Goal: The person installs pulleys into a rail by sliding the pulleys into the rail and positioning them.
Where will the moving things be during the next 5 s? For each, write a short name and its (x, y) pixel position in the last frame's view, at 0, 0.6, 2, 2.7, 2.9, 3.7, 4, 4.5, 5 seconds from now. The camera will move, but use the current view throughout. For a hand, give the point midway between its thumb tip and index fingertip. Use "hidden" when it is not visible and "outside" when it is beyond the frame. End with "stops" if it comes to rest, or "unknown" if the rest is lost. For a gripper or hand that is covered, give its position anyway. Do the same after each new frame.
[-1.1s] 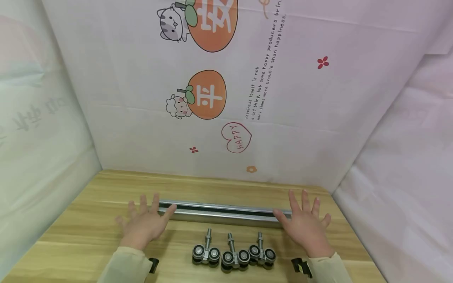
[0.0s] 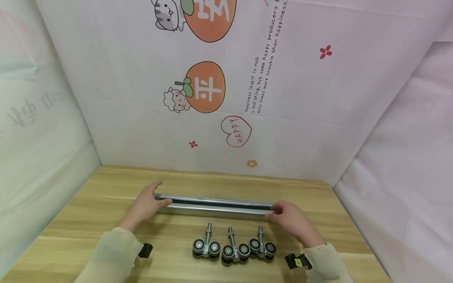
right hand: (272, 213) (266, 222) (262, 231) (263, 231) (263, 231) (263, 228) (263, 226) (264, 224) (264, 221)

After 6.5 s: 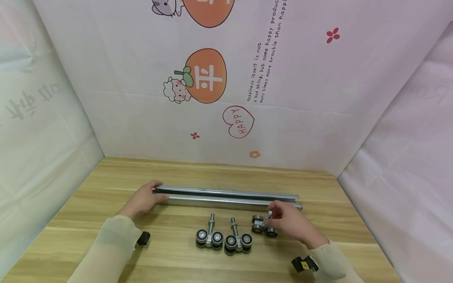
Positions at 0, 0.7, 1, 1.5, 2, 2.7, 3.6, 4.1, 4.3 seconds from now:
four-wheel metal pulley with bolt: (265, 226) (265, 225) (265, 225) (267, 226) (270, 227) (279, 227) (297, 225) (313, 223) (318, 221)
right hand: (270, 217) (269, 215) (270, 215) (273, 213) (276, 212) (285, 214) (305, 212) (322, 210) (328, 208)

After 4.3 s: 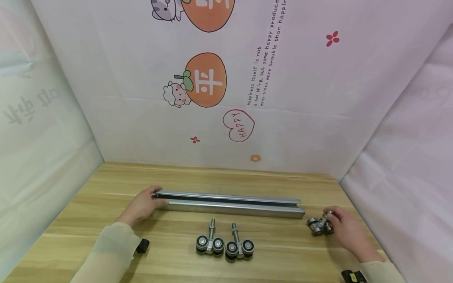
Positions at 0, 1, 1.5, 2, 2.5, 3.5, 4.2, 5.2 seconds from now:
four-wheel metal pulley with bolt: (321, 226) (327, 212) (321, 209) (313, 207) (311, 207) (308, 207) (306, 206) (303, 205)
right hand: (331, 213) (338, 199) (332, 198) (323, 196) (320, 197) (317, 196) (312, 196) (308, 196)

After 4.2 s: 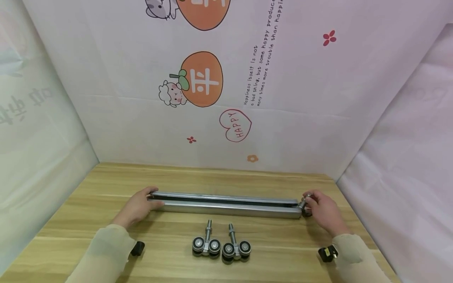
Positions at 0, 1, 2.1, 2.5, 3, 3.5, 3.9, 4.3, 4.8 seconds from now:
four-wheel metal pulley with bolt: (303, 207) (300, 205) (290, 204) (272, 202) (250, 200) (227, 198) (208, 197) (185, 196) (161, 193)
right hand: (310, 197) (305, 197) (295, 197) (276, 196) (253, 196) (229, 196) (210, 195) (188, 194) (165, 193)

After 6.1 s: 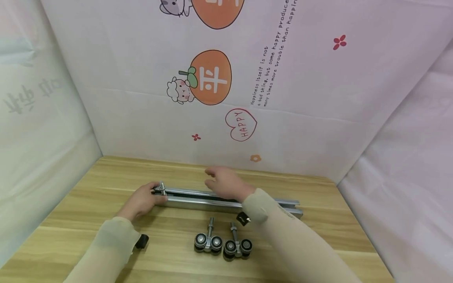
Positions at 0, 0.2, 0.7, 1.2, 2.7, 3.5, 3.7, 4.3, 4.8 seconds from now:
right hand: (209, 177) (223, 185) (239, 209) (239, 221) (239, 219) (238, 224) (238, 225) (239, 227) (243, 224)

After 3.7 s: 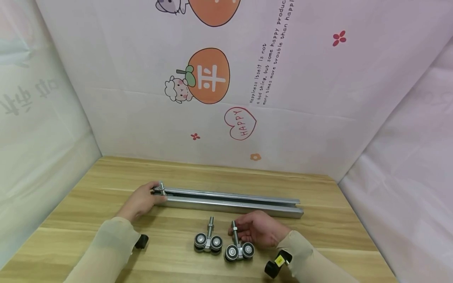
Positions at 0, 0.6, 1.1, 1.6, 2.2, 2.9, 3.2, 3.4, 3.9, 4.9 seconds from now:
four-wheel metal pulley with bolt: (239, 250) (241, 253) (244, 250) (249, 239) (253, 237) (253, 239) (252, 239) (255, 238) (275, 232) (305, 223)
right hand: (237, 224) (239, 226) (242, 224) (249, 215) (257, 218) (260, 230) (258, 229) (262, 228) (282, 222) (315, 213)

